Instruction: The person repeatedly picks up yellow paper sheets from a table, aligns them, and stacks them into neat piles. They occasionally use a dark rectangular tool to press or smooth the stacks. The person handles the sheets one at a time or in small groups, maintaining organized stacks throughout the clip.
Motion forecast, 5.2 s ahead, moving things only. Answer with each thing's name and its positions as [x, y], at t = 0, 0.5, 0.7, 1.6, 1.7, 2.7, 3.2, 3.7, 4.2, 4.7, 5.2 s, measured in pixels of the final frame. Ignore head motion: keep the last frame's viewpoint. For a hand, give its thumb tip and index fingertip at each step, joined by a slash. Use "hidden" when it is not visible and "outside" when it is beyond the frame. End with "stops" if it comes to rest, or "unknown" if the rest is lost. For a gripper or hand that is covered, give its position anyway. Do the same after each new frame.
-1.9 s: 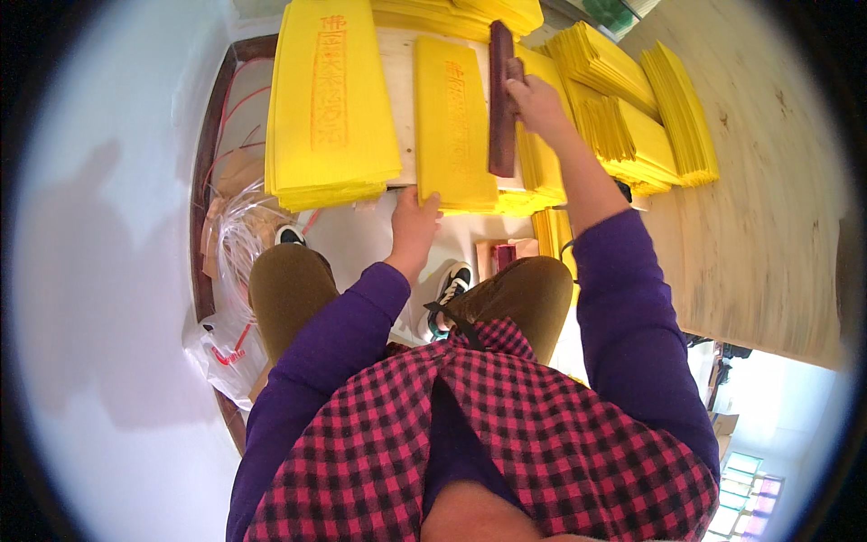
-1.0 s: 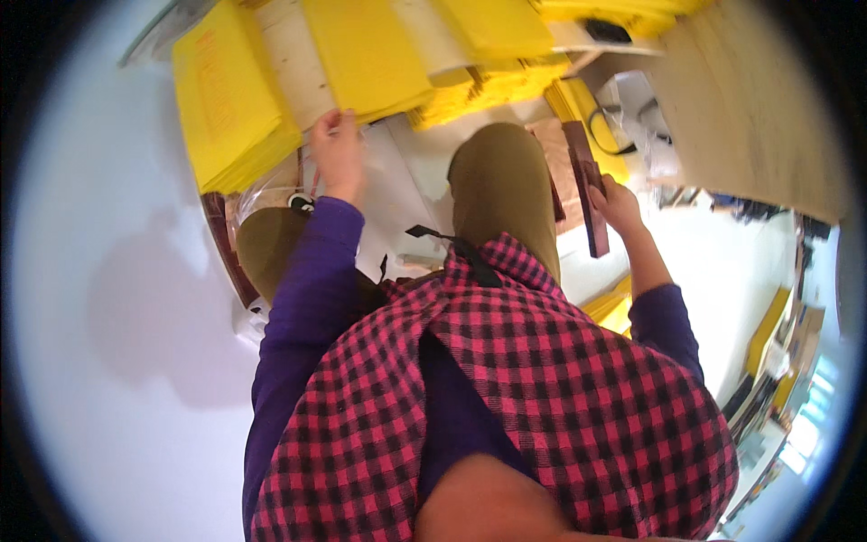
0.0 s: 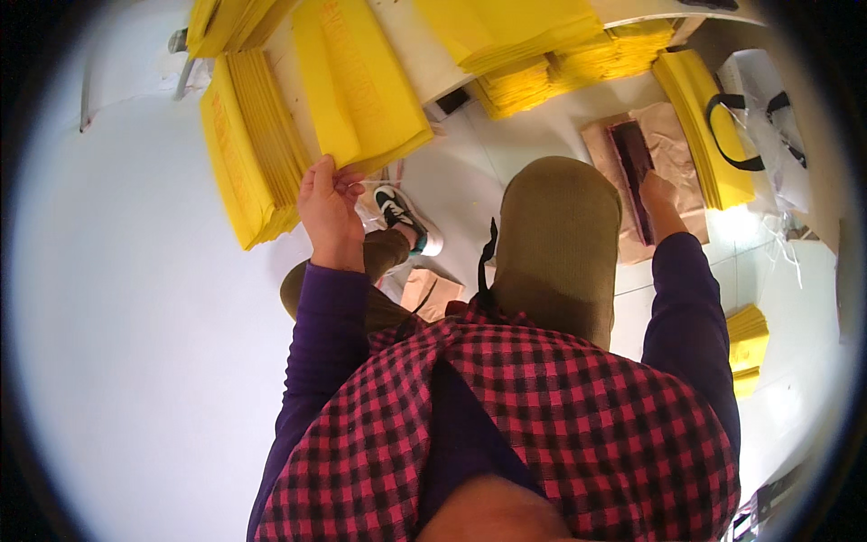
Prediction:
thin bunch of stamped yellow sheets: [352, 79] [352, 78] [353, 75] [358, 132] [367, 143] [243, 139] [238, 151] stops
left hand: [325, 159]/[331, 160] [337, 149]/[343, 141] [327, 145]/[334, 136] [323, 235]/[325, 211] [327, 246]/[331, 220] [253, 221]/[254, 204] [249, 246]/[244, 235] [360, 197]/[373, 188] [367, 148]/[378, 142] [346, 161]/[357, 154] [340, 163]/[354, 156]
right hand: [649, 180]/[651, 182] [645, 172]/[655, 175] [648, 145]/[651, 148] [375, 37]/[359, 60] [372, 44]/[359, 60] [227, 86]/[231, 82] [240, 72]/[248, 47] [515, 78]/[515, 63] [678, 186]/[675, 185] [649, 187]/[650, 186] [639, 183]/[642, 183]

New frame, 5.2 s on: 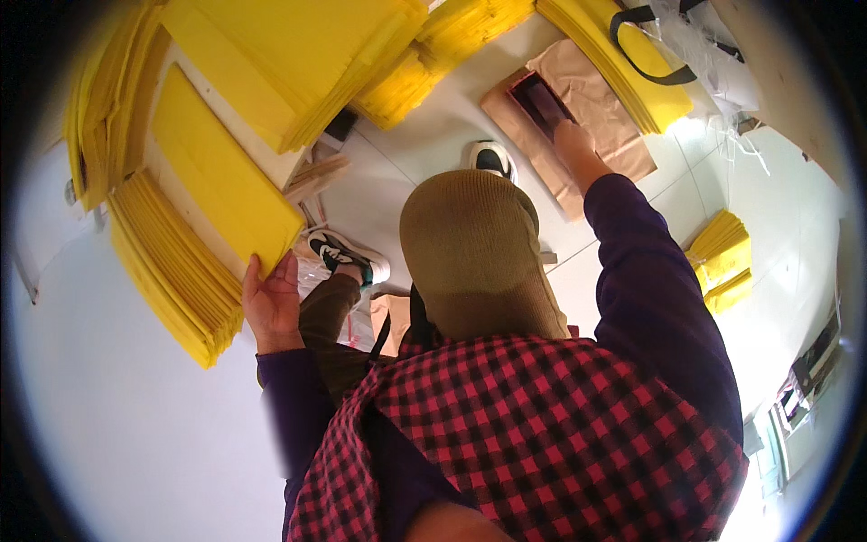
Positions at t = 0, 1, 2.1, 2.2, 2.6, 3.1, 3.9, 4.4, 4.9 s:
long dark red wooden stamp: [555, 119] [557, 125] hidden [65, 353] [169, 191] [198, 164] [214, 152] [235, 128] [179, 170]
left hand: [249, 258]/[260, 243] [254, 257]/[260, 243] [288, 226]/[295, 210] [293, 222]/[301, 207] [299, 213]/[311, 200] [303, 215]/[311, 201] [305, 216]/[312, 202] [303, 225]/[309, 208] [298, 222]/[305, 205]

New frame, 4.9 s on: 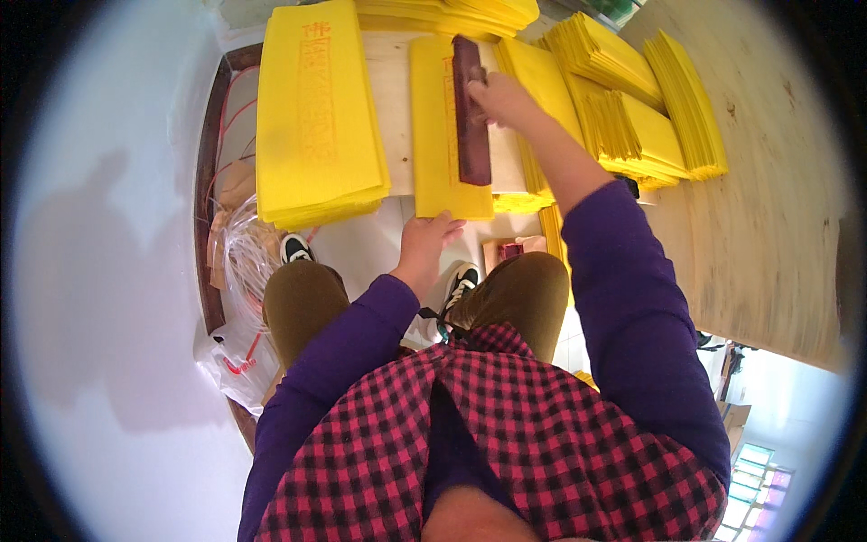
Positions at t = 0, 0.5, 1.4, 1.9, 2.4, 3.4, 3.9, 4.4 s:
long dark red wooden stamp: [471, 110] [621, 203] [511, 286] [512, 287] [563, 289] hidden hidden hidden
left hand: [447, 211]/[452, 207] [443, 215]/[447, 213] [379, 250]/[372, 237] [383, 264]/[381, 255] [347, 300]/[356, 287] [293, 289]/[295, 274] [291, 293]/[292, 277] [297, 289]/[299, 277]
right hand: [473, 86]/[484, 103] [625, 205]/[632, 199] [521, 292]/[520, 292] [515, 277]/[520, 285] [592, 228]/[585, 231] outside outside outside

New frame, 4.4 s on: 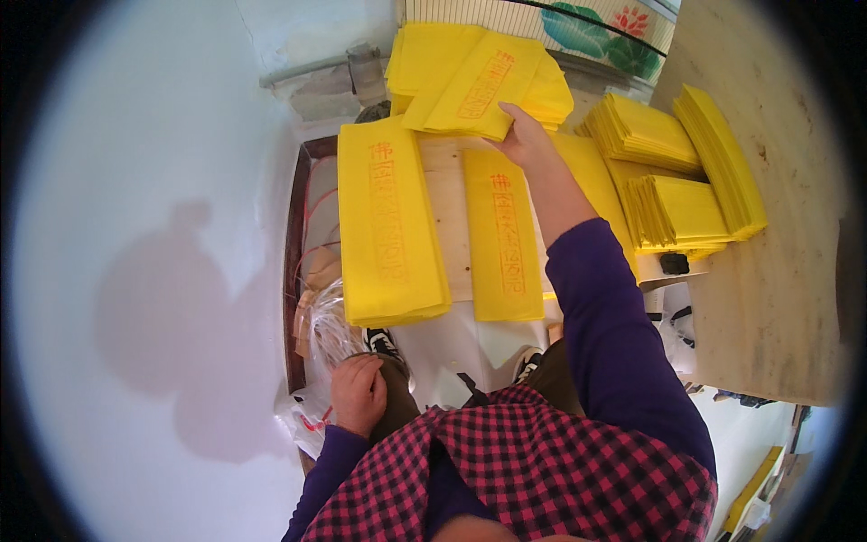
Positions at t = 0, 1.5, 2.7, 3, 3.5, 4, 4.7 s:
thin bunch of stamped yellow sheets: [477, 87] [539, 160] [386, 206] stops
left hand: [376, 372]/[378, 363] [517, 136]/[523, 137] [367, 214]/[360, 192] [369, 213]/[347, 178] [360, 210]/[344, 178] [356, 216]/[341, 188] [351, 223]/[341, 192]
right hand: [499, 104]/[494, 101] [558, 194]/[539, 184] [416, 234]/[414, 227] [418, 236]/[424, 221] [418, 235]/[424, 217] [419, 242]/[427, 222] [546, 275]/[549, 271]

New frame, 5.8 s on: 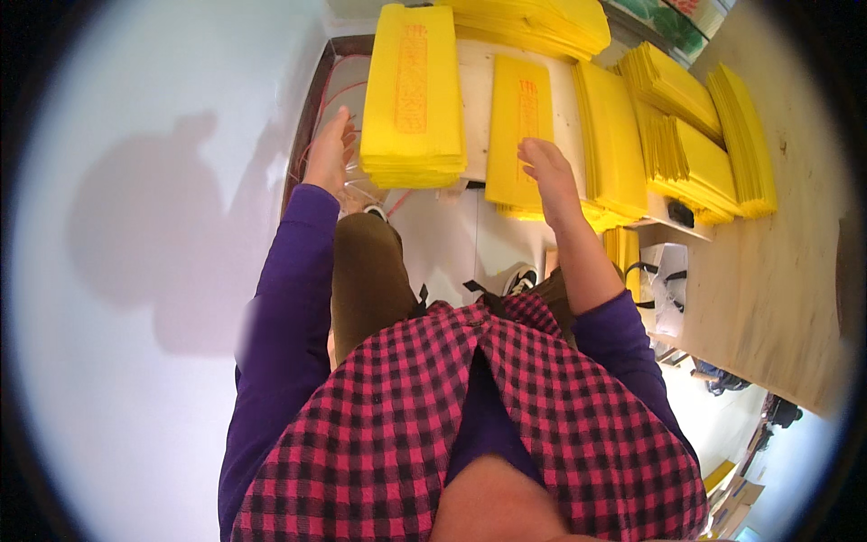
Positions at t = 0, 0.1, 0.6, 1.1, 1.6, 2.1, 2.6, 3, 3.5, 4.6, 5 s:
thick stack of stamped yellow sheets: [413, 100] [413, 100] [417, 93] [416, 95] [412, 95] [423, 68] [447, 50] [444, 50] [452, 45] [432, 122] [435, 123]
left hand: [343, 110]/[350, 115] [347, 96]/[353, 106] [387, 62]/[402, 73] [390, 63]/[402, 73] [391, 69]/[403, 76] [388, 20]/[393, 20] [420, 48]/[427, 27] [421, 52]/[427, 25] [430, 58]/[429, 33] [404, 88]/[410, 105] [400, 96]/[389, 98]
right hand: [529, 143]/[524, 142] [510, 121]/[504, 122] [453, 63]/[448, 84] [445, 63]/[436, 82] [440, 68]/[428, 80] [463, 22]/[461, 12] [478, 50]/[495, 12] [469, 57]/[483, 16] [467, 52]/[491, 19] [456, 81]/[438, 99] [469, 82]/[467, 93]

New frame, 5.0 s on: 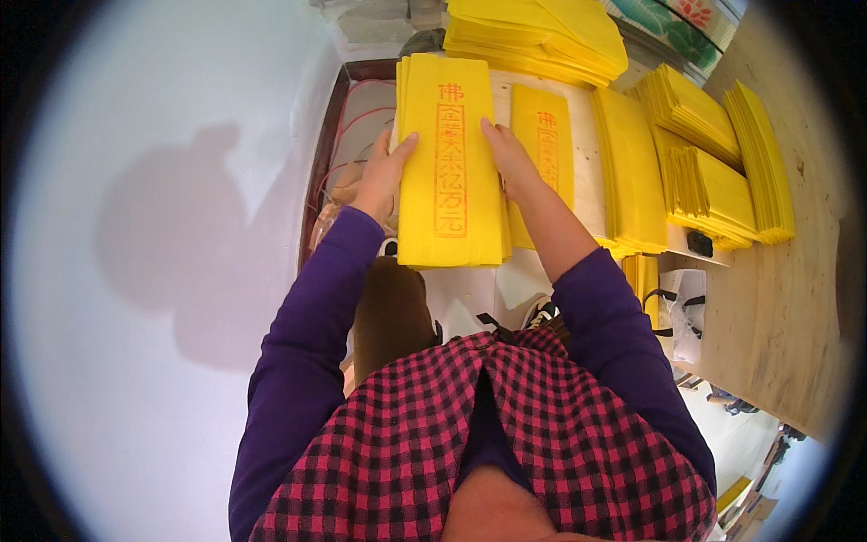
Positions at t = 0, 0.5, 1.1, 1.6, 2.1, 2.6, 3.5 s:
thick stack of stamped yellow sheets: [451, 163] [451, 161] [448, 161] [444, 162] [439, 162] [441, 162] [407, 164]
left hand: [413, 136]/[403, 136] [425, 160]/[404, 132] [420, 152]/[398, 130] [409, 140]/[413, 144] [408, 134]/[411, 144] [412, 130]/[419, 135] [356, 156]/[380, 138]
right hand: [485, 119]/[482, 128] [475, 128]/[491, 105] [473, 128]/[491, 109] [490, 145]/[479, 159] [473, 134]/[460, 150] [473, 130]/[457, 146] [434, 136]/[463, 124]

